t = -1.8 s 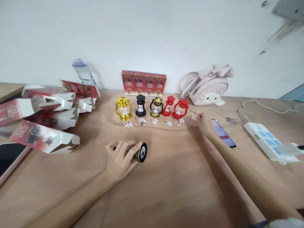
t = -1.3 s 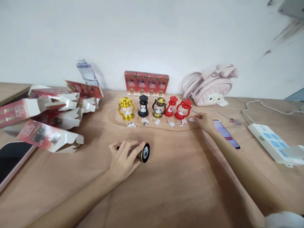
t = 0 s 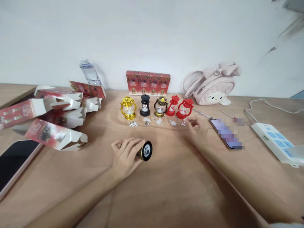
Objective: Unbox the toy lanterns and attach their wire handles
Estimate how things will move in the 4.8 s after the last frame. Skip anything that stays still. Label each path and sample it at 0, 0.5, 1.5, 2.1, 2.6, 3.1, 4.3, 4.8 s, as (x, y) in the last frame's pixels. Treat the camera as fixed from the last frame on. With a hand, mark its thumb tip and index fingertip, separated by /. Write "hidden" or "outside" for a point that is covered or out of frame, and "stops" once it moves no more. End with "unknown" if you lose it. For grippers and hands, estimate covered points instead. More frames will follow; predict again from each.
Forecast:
bronze toy lantern: (139, 149) (138, 151) (138, 149) (138, 149) (137, 142) (143, 144) (151, 165) (158, 174)
left hand: (142, 150)/(144, 142) (143, 150)/(146, 143) (140, 149)/(148, 142) (141, 148)/(146, 141) (138, 141)/(146, 134) (156, 154)/(163, 154) (162, 180)/(169, 182) (163, 201)/(171, 206)
right hand: (187, 121)/(186, 121) (147, 153)/(146, 153) (148, 153)/(147, 154) (150, 152)/(147, 152) (152, 144)/(154, 144) (165, 148)/(172, 155) unknown

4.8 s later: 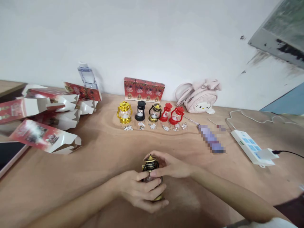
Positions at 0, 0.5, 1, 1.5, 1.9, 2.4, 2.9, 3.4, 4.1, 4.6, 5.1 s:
bronze toy lantern: (152, 175) (196, 112) (187, 114) stops
left hand: (156, 202)/(164, 206) (151, 169)/(157, 166) stops
right hand: (151, 174)/(147, 163) (196, 111)/(203, 107) (184, 113)/(191, 109) (183, 110)/(189, 107) (191, 109)/(191, 108) (193, 125)/(192, 125) (192, 124)/(193, 125) (197, 128)/(194, 128) (189, 135)/(184, 134) (189, 132)/(185, 132) (183, 127)/(188, 123)

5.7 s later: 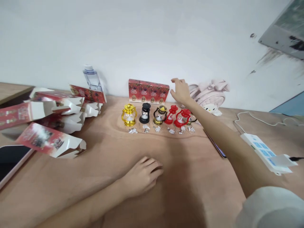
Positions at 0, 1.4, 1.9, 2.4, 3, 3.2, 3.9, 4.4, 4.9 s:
red lantern box: (163, 94) (170, 118) (147, 151) (142, 145) (142, 149) (144, 150) (135, 151) (133, 144) (124, 154)
white toy lantern: hidden hidden hidden hidden hidden hidden (170, 139) (190, 143) (190, 144)
left hand: (157, 177)/(164, 173) (145, 153)/(143, 138) (144, 150)/(138, 138) (134, 141)/(135, 136) (139, 146)/(135, 136) (141, 151)/(136, 140) (131, 161)/(120, 142) (133, 156)/(124, 143) (128, 169)/(117, 162)
right hand: (172, 92)/(171, 82) (182, 119)/(184, 109) (167, 141)/(160, 133) (169, 143)/(162, 140) (161, 146)/(160, 144) (161, 146)/(160, 147) (185, 132)/(181, 134) (198, 133)/(195, 136) (171, 158)/(168, 158)

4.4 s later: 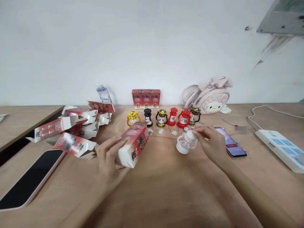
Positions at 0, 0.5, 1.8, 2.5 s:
red lantern box: (133, 144) (126, 152) (128, 156) (127, 154)
left hand: (134, 155)/(124, 142) (130, 165)/(118, 157) unknown
right hand: (194, 132)/(193, 135) (164, 155)/(161, 154) (154, 171)/(157, 172) (148, 174)/(144, 170)

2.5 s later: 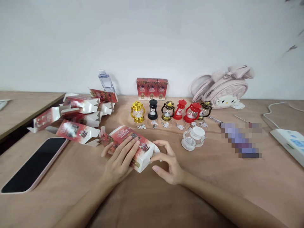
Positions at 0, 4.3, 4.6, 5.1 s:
red lantern box: (131, 147) (71, 111) stops
white toy lantern: (193, 138) (192, 138) (166, 149) (163, 147)
left hand: (135, 153)/(140, 142) (115, 175)/(127, 174) (158, 177)/(160, 153) (155, 161)/(154, 153)
right hand: (153, 169)/(149, 164) (187, 146)/(187, 140) (167, 158)/(168, 159) (178, 134)/(175, 141)

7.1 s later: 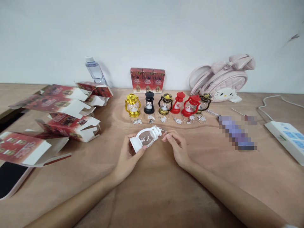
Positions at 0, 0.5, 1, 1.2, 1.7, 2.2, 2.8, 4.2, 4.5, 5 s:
white toy lantern: (145, 138) (145, 139) (146, 141) (150, 143) (153, 147) (153, 145) (149, 142) (129, 131) (138, 137) (142, 138)
thin wire handle: (164, 133) (160, 142) (167, 133) (168, 134) (169, 140) (170, 146) (167, 146) (133, 149) hidden hidden
left hand: (145, 145)/(138, 137) (146, 146)/(139, 138) (145, 146)/(138, 139) (146, 147)/(141, 141) (149, 152)/(144, 142) (149, 151)/(143, 142) (145, 146)/(140, 141) (124, 136)/(115, 132) (140, 147)/(124, 142) (137, 148)/(137, 142)
right hand: (167, 135)/(163, 143) (162, 143)/(157, 148) (171, 130)/(169, 133) (167, 132)/(166, 135) (163, 146)/(157, 143) (164, 138)/(162, 138) (165, 133)/(165, 138) (142, 142)/(148, 127) (152, 128)/(149, 122) (153, 123)/(148, 127)

